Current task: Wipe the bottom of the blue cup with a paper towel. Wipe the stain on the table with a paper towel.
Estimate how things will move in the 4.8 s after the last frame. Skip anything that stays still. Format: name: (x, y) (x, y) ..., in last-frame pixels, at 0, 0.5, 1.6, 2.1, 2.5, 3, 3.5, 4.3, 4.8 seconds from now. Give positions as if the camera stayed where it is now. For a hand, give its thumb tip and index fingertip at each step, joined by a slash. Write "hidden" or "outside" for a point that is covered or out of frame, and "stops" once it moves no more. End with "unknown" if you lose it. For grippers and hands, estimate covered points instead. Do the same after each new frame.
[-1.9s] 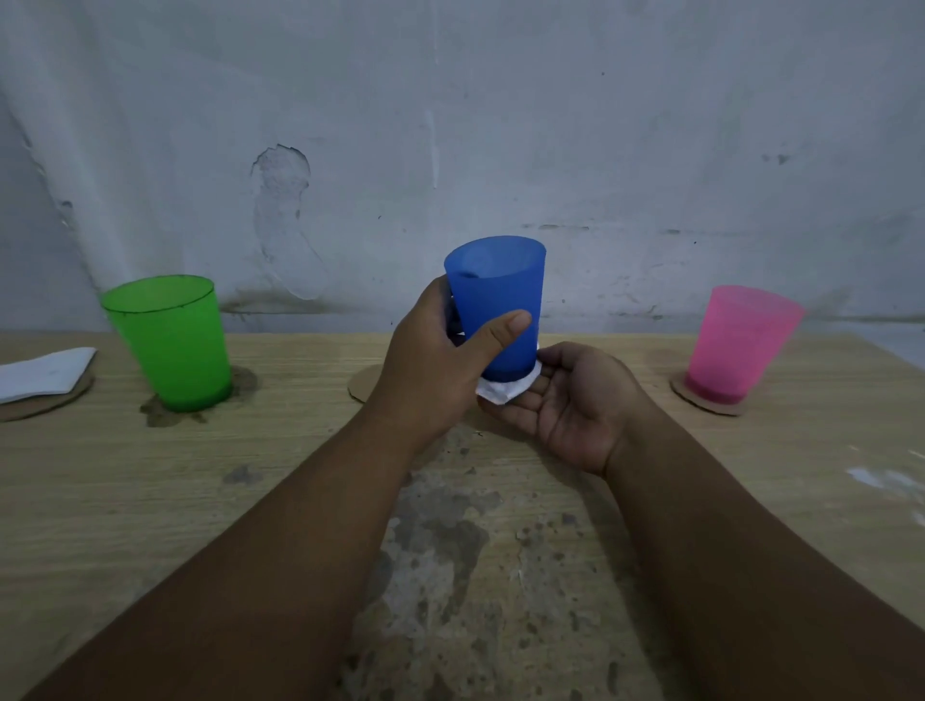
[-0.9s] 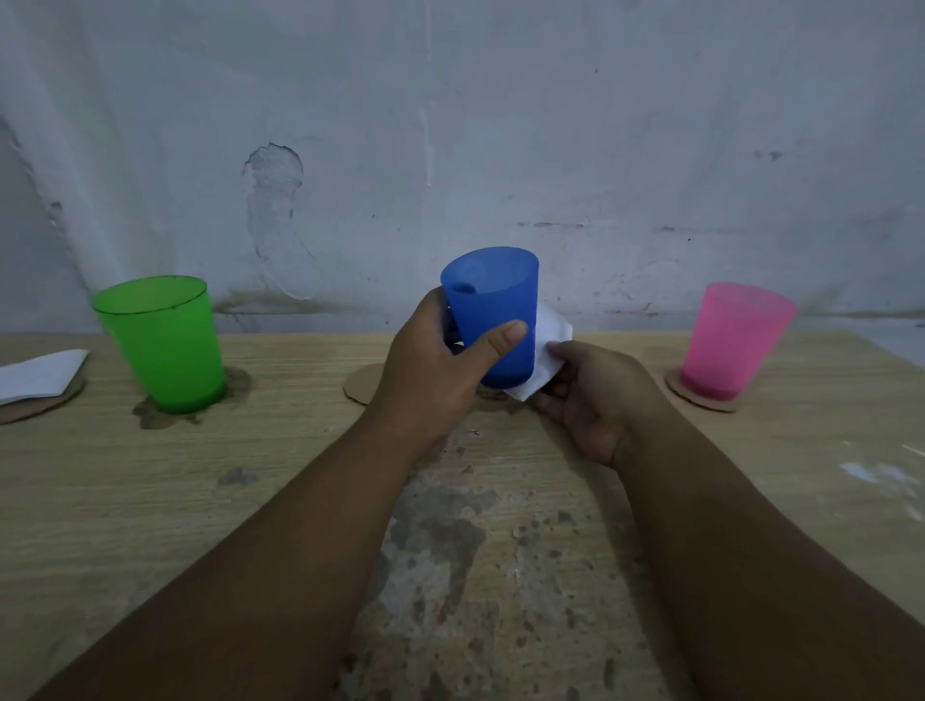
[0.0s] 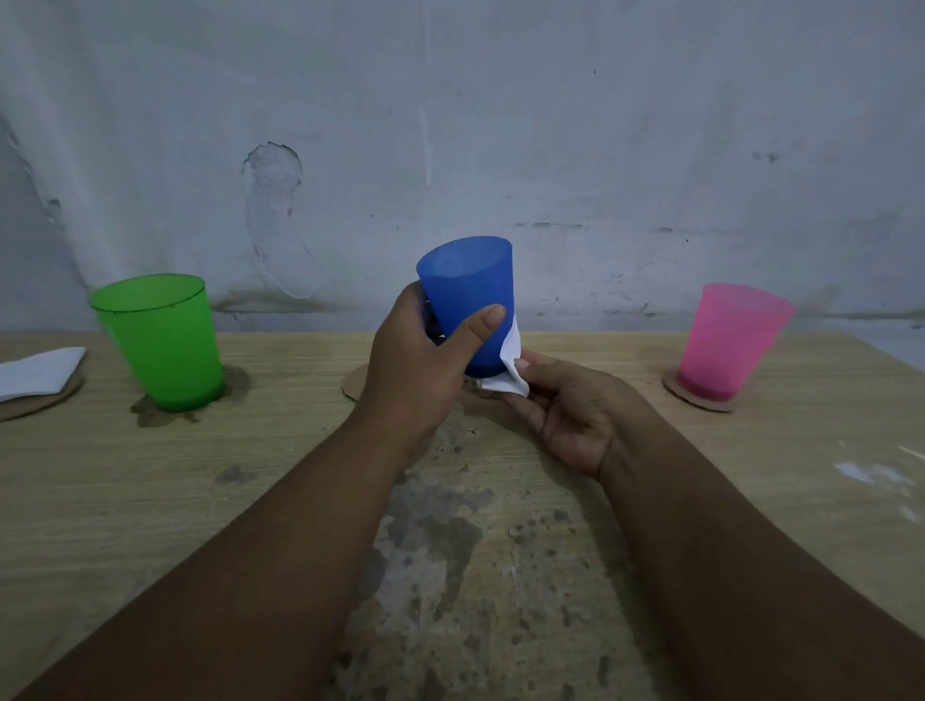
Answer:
blue plastic cup: (471, 301) (482, 310) (608, 336) stops
white paper towel: (510, 366) (545, 367) (683, 346) (598, 329) (494, 364) (484, 370) (467, 370) (464, 372) (485, 353)
left hand: (493, 307)/(460, 277) (505, 311)/(470, 280) (630, 340)/(586, 313) (523, 355)/(491, 320) (423, 361)/(409, 334) (417, 358)/(404, 332) (414, 364)/(406, 327) (385, 359)/(382, 325) (388, 358)/(384, 326)
right hand: (510, 369)/(498, 359) (554, 367)/(545, 373) (698, 355)/(684, 367) (627, 335)/(619, 332) (532, 349)/(516, 328) (508, 384)/(514, 362) (491, 380)/(477, 376) (479, 386)/(483, 366) (498, 369)/(497, 365)

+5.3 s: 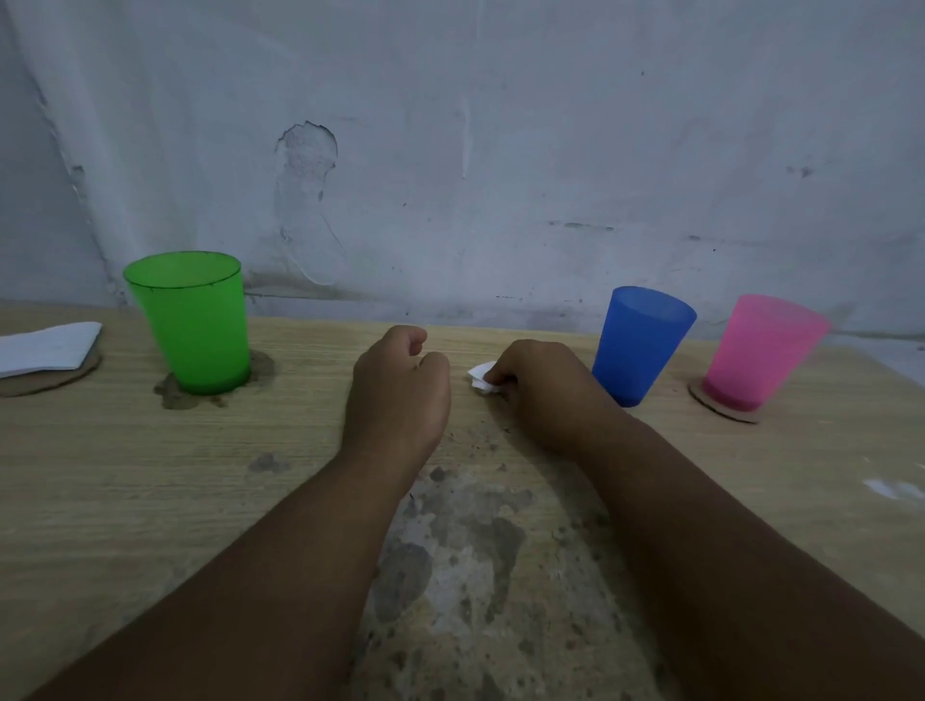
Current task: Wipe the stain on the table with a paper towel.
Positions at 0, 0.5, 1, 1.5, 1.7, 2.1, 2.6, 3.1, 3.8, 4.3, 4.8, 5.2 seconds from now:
white paper towel: (483, 377) (526, 347) (483, 373) (510, 363) (516, 344) (494, 370) (522, 335) (500, 362) (500, 369) (507, 359) (513, 366) (478, 361)
right hand: (509, 389)/(490, 390) (538, 346)/(517, 326) (487, 379)/(490, 373) (518, 371)/(522, 382) (529, 351)/(529, 365) (506, 369)/(508, 373) (530, 338)/(530, 351) (515, 359)/(512, 368) (516, 371)/(505, 365) (516, 366)/(512, 361) (530, 365)/(516, 373) (502, 371)/(490, 377)

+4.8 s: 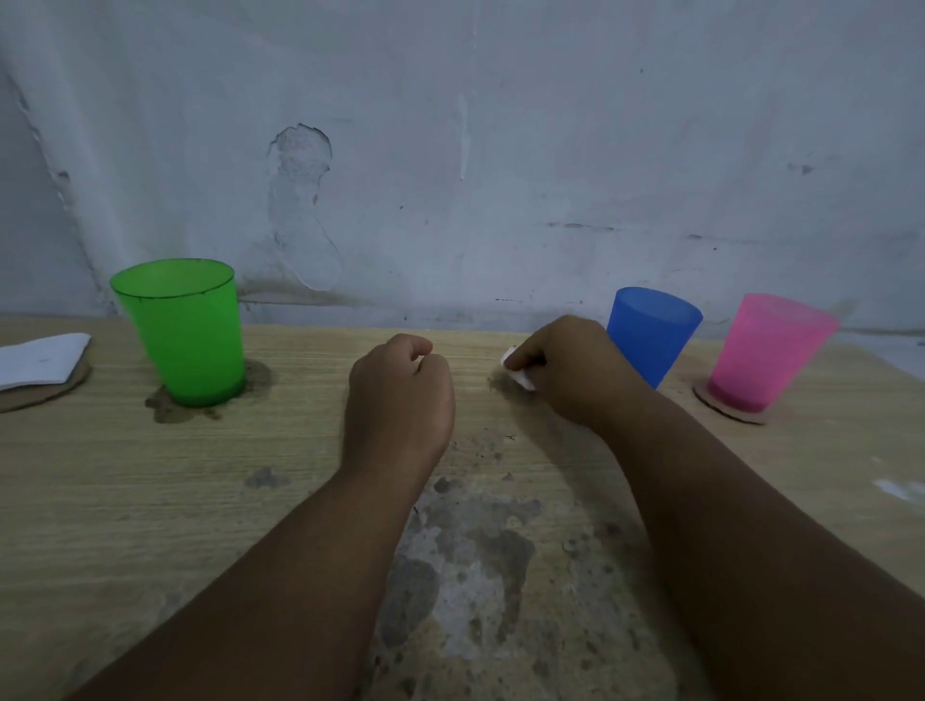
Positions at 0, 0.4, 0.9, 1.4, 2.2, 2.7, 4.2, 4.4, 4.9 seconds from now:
white paper towel: (516, 370) (480, 366) (493, 356) (511, 355) (532, 366) (536, 375) (545, 370) (534, 380) (525, 367)
right hand: (533, 369)/(519, 378) (504, 375)/(492, 382) (517, 371)/(504, 376) (521, 357)/(528, 351) (557, 373)/(549, 381) (557, 371)/(552, 386) (582, 385)/(559, 394) (568, 389)/(554, 404) (533, 372)/(522, 351)

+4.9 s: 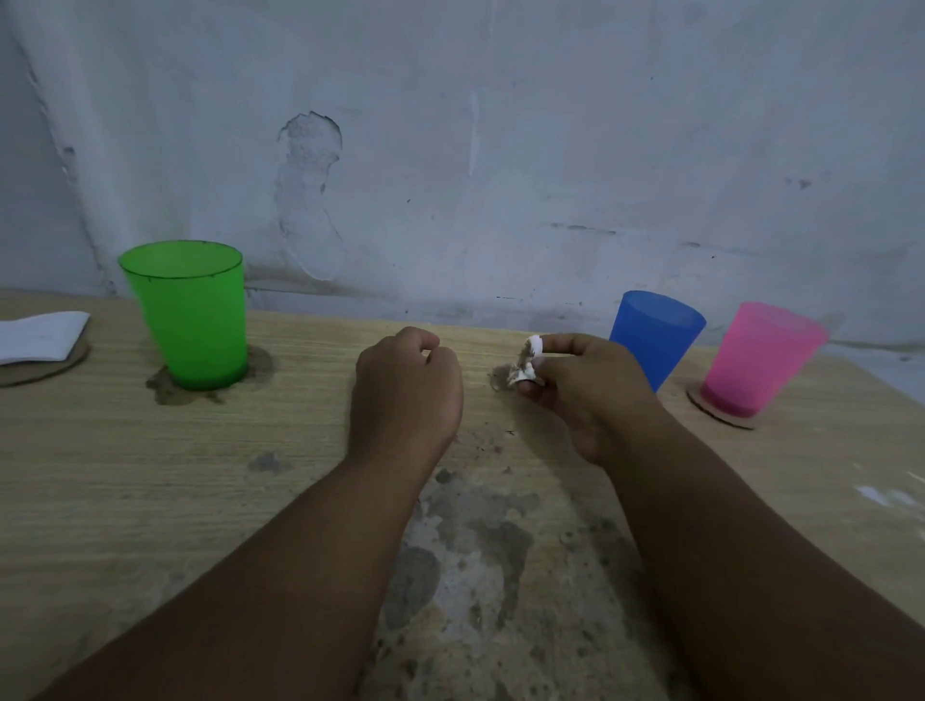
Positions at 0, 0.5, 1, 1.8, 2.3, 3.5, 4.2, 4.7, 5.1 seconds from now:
white paper towel: (526, 364) (528, 380) (535, 372) (533, 371) (518, 373) (494, 376) (527, 351) (489, 369) (494, 367)
right hand: (534, 370)/(524, 348) (549, 376)/(527, 364) (552, 383)/(547, 379) (546, 376)/(539, 371) (542, 380)/(521, 366) (517, 377)/(495, 368) (541, 374)/(526, 353) (502, 372)/(483, 368) (509, 368)/(492, 363)

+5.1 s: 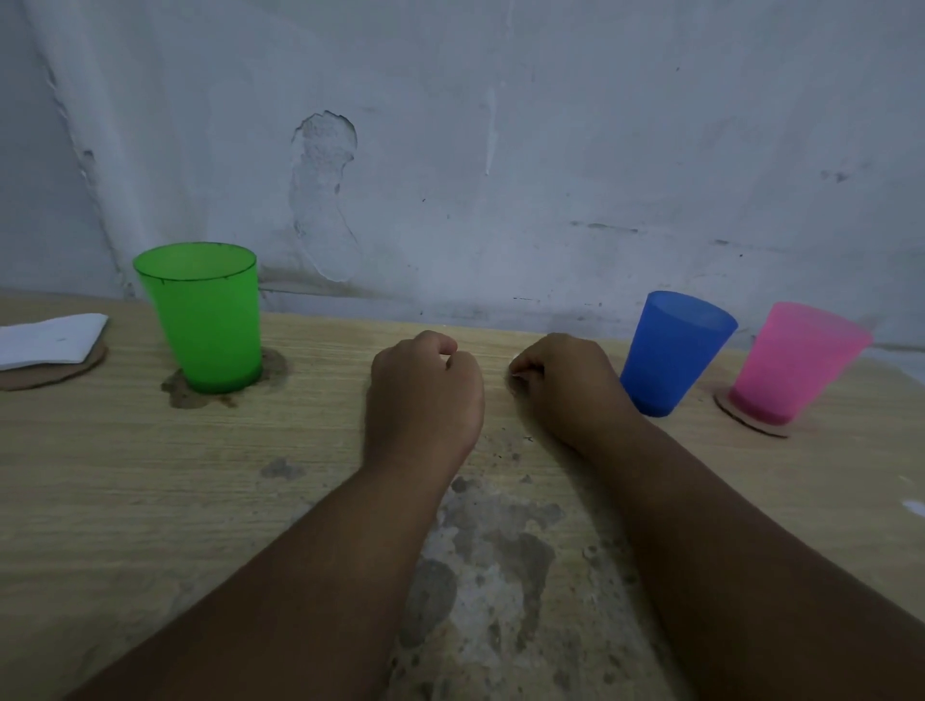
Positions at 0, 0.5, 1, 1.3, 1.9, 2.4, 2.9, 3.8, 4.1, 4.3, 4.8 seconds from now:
white paper towel: (512, 370) (522, 375) (523, 375) (523, 376) (521, 382) (548, 378) (549, 376) (532, 375) (525, 374) (521, 374) (547, 378)
right hand: (527, 372)/(509, 366) (541, 378)/(519, 374) (546, 376)/(530, 371) (546, 378)/(524, 370) (537, 393)/(516, 378) (572, 379)/(549, 372) (577, 384)/(550, 375) (573, 396)/(558, 401) (529, 410)/(511, 400) (537, 366)/(517, 360) (563, 377)/(549, 366)

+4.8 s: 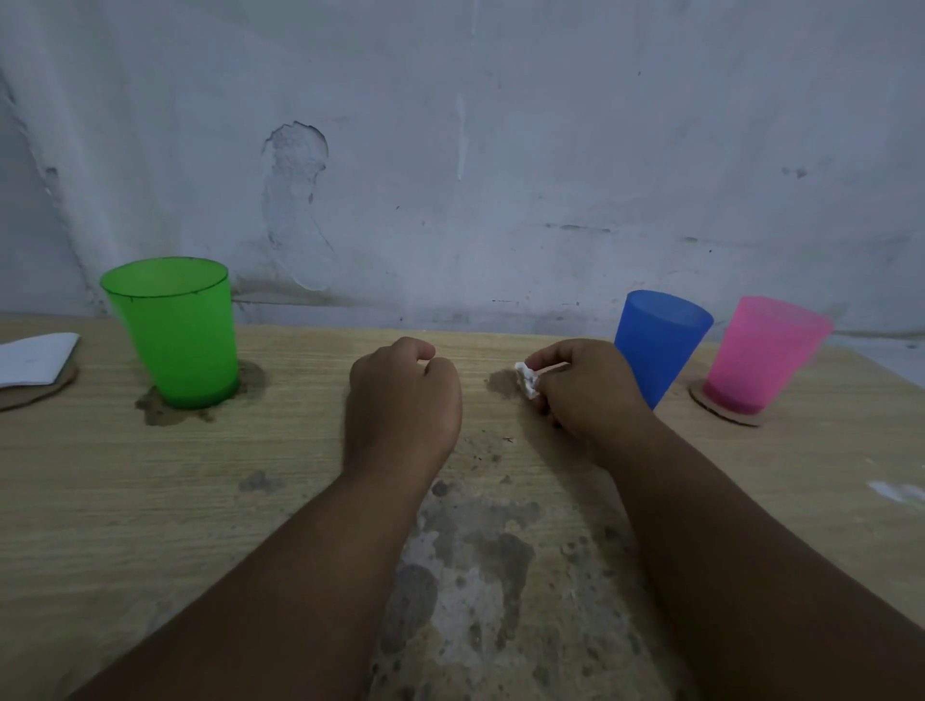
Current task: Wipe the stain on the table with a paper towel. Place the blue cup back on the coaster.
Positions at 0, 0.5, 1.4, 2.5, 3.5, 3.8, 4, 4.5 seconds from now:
white paper towel: (526, 379) (529, 378) (533, 368) (508, 385) outside outside outside outside
left hand: (434, 364)/(439, 346) (434, 365)/(443, 349) (432, 363)/(443, 349) (446, 364)/(447, 350) outside outside outside outside
right hand: (541, 377)/(527, 367) (555, 381)/(536, 371) (552, 379)/(547, 366) (524, 405)/(521, 402) outside outside outside outside

